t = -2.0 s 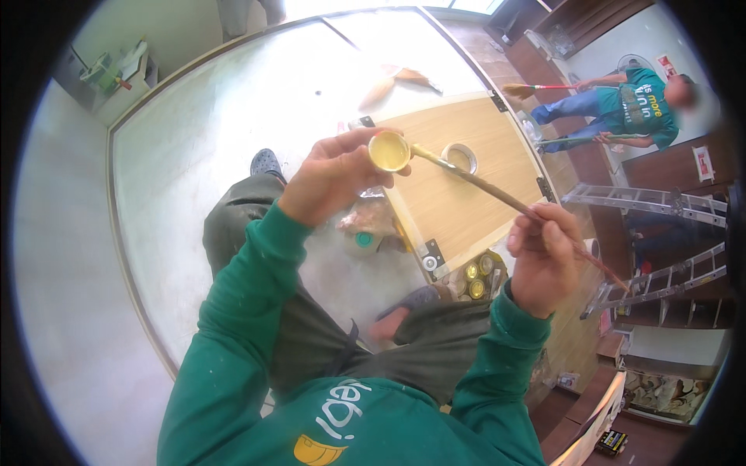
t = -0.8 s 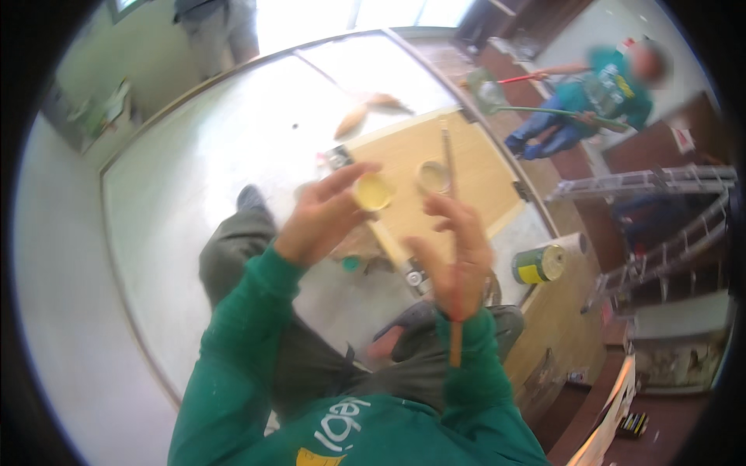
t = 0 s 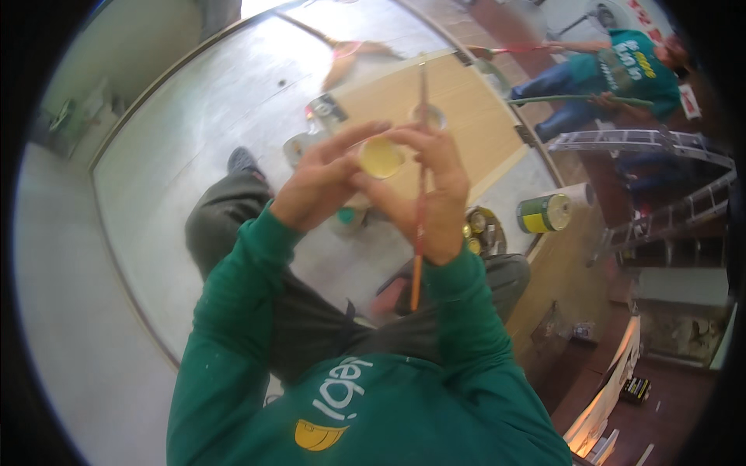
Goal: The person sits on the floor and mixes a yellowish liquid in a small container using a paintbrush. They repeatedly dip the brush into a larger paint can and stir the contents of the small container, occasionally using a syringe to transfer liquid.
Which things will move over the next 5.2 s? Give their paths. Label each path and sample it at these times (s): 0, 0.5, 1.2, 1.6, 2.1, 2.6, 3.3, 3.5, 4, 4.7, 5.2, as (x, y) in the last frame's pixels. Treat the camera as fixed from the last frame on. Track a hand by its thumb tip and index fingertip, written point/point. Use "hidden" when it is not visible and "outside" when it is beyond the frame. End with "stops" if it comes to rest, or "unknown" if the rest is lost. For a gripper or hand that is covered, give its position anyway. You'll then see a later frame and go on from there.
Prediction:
small red cup of yellow paint: (381, 156) (404, 152) (519, 244) (574, 262) (569, 282) (559, 252) (511, 207) (519, 209) (537, 226) (530, 221) (524, 211)
long thin red paintbrush: (421, 192) (445, 179) (543, 259) (587, 284) (577, 306) (577, 273) (536, 222) (545, 226) (558, 243) (554, 234) (548, 227)
left hand: (353, 149)/(381, 122) (310, 118)/(360, 113) (171, 222)/(167, 213) (199, 260)/(193, 248) (305, 259)/(289, 220) (277, 157)/(273, 149) (292, 155)/(289, 159) (299, 156)/(298, 158) stops
right hand: (365, 177)/(394, 131) (385, 170)/(416, 129) (500, 251)/(532, 228) (558, 262)/(586, 252) (556, 281)/(579, 270) (541, 253)/(563, 234) (490, 212)/(523, 191) (500, 216)/(536, 195) (515, 227)/(550, 210) (511, 224)/(545, 208) (505, 217)/(539, 200)

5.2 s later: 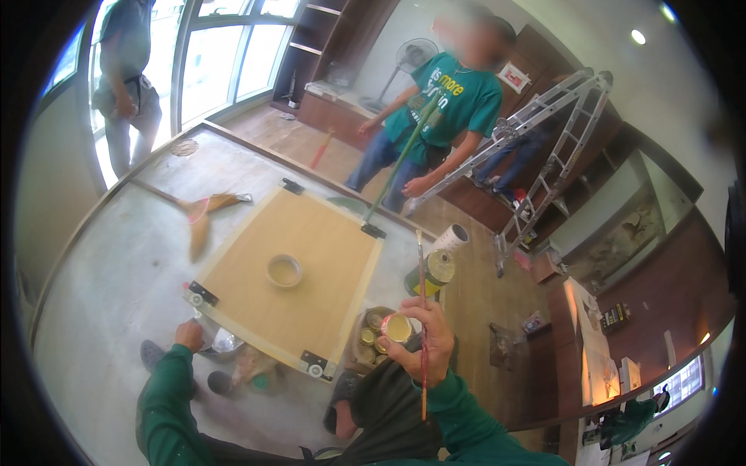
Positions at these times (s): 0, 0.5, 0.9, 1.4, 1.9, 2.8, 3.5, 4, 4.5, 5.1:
small red cup of yellow paint: (396, 327) (397, 323) (379, 336) (334, 351) (304, 341) (316, 329) (327, 329) (335, 329) (326, 334) (329, 336)
long thin red paintbrush: (423, 326) (426, 332) (407, 339) (364, 354) (338, 345) (346, 336) (358, 335) (367, 335) (358, 337) (361, 339)
left hand: (198, 337)/(196, 335) (193, 331)/(191, 328) (184, 340)/(184, 339) (187, 361)/(183, 359) (192, 360)/(189, 357) (188, 360)/(186, 358) (192, 357)/(184, 358) (188, 358)/(183, 356) (193, 371)/(193, 370) (200, 367)/(197, 364)
right hand: (384, 339)/(403, 312) (384, 333)/(405, 304) (365, 351)/(381, 318) (314, 362)/(328, 329) (294, 352)/(307, 321) (312, 341)/(326, 309) unknown

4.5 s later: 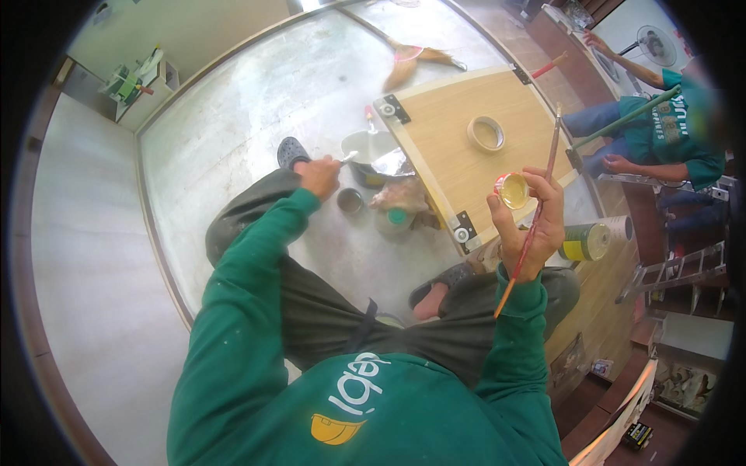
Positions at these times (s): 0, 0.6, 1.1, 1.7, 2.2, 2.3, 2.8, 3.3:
small red cup of yellow paint: (512, 191) (513, 195) (509, 196) (502, 195) (493, 190) (494, 187) (489, 183) (455, 150)
long thin red paintbrush: (537, 214) (539, 218) (535, 218) (529, 217) (521, 212) (522, 210) (517, 205) (479, 171)
flat white-bristled paintbrush: (343, 161) (347, 160) (341, 164) (342, 156) (336, 162) (335, 160) (337, 150) (329, 96)
left hand: (331, 173)/(331, 172) (340, 174)/(338, 170) (334, 173)/(332, 170) (334, 164)/(331, 163) (325, 169)/(321, 173) (323, 164)/(323, 173) (322, 167)/(328, 171) (306, 114)/(318, 125)
right hand: (490, 197)/(524, 174) (491, 201)/(525, 178) (488, 202)/(522, 179) (482, 202)/(515, 177) (476, 198)/(508, 172) (476, 196)/(508, 170) (471, 189)/(503, 166) (440, 159)/(466, 139)

